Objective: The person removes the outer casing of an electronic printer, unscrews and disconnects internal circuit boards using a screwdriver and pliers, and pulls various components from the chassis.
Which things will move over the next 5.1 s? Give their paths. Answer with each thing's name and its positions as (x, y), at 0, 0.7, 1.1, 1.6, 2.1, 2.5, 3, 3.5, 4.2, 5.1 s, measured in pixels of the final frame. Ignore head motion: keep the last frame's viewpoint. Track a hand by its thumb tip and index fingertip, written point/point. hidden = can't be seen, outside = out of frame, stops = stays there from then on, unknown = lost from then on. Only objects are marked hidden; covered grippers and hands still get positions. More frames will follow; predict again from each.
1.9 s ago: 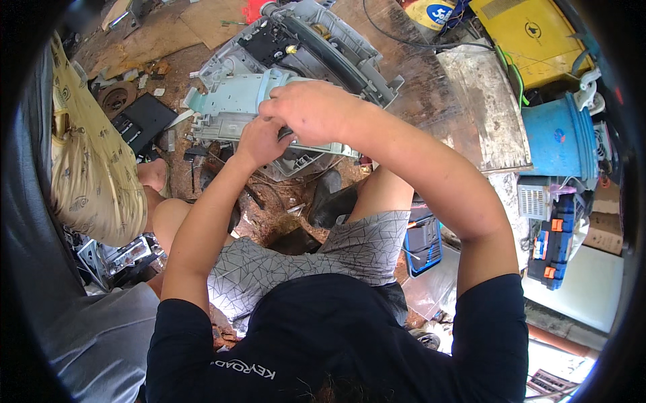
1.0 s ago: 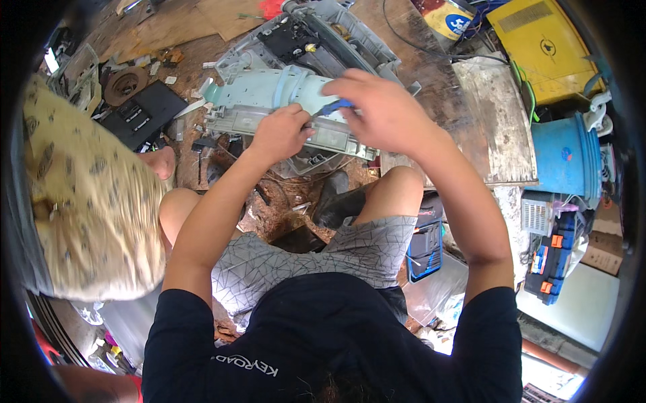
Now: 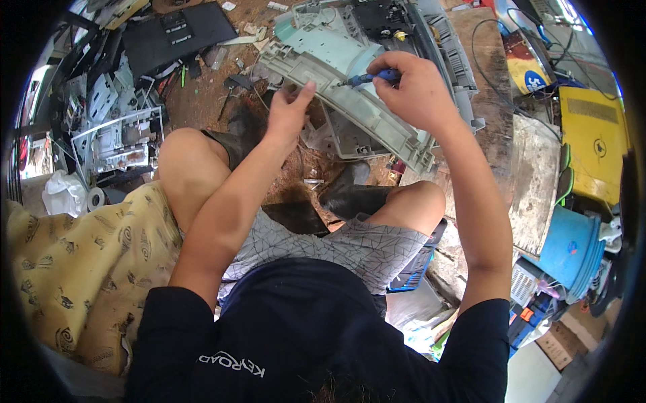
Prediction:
blue-handled screwdriver: (367, 79) (360, 75) (360, 70) (350, 81) (349, 85) (342, 80) (347, 80) (339, 77) (344, 78) (342, 73)
left hand: (317, 82)/(306, 83) (322, 82)/(306, 70) (321, 80)/(307, 76) (323, 75)/(318, 71) (326, 81)/(322, 78) stops
right hand: (380, 80)/(377, 71) (373, 75)/(370, 64) (372, 60)/(371, 57) (356, 79)/(376, 84) (366, 86)/(373, 86) (354, 81)/(361, 78) (365, 83)/(368, 80) (341, 75)/(347, 76) (357, 81)/(365, 70) (342, 66)/(349, 60)

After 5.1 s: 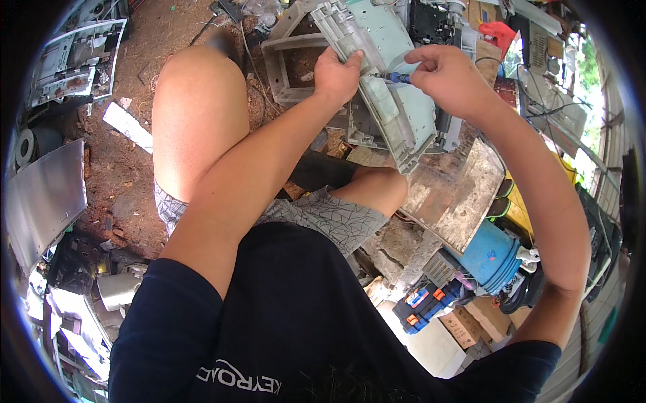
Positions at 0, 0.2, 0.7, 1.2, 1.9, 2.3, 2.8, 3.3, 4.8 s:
right hand: (411, 75)/(414, 68) (409, 85)/(409, 99) (412, 82)/(413, 73) (404, 86)/(412, 96) (411, 75)/(416, 86) (415, 95)/(410, 90) (403, 80)/(405, 91) (408, 93)/(405, 76) (411, 91)/(407, 78)

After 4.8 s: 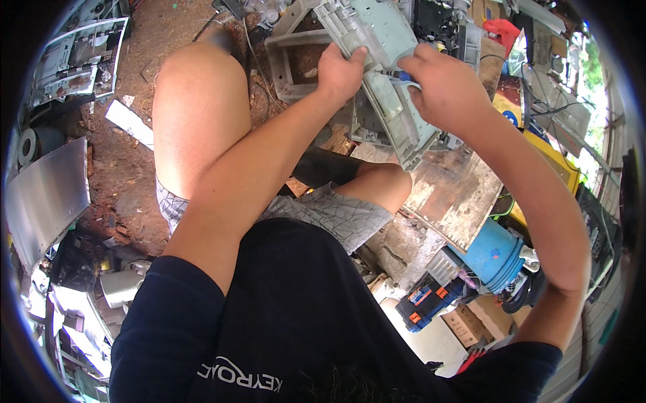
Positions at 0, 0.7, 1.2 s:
right hand: (415, 86)/(411, 73) (419, 84)/(421, 74) (421, 73)/(419, 85)

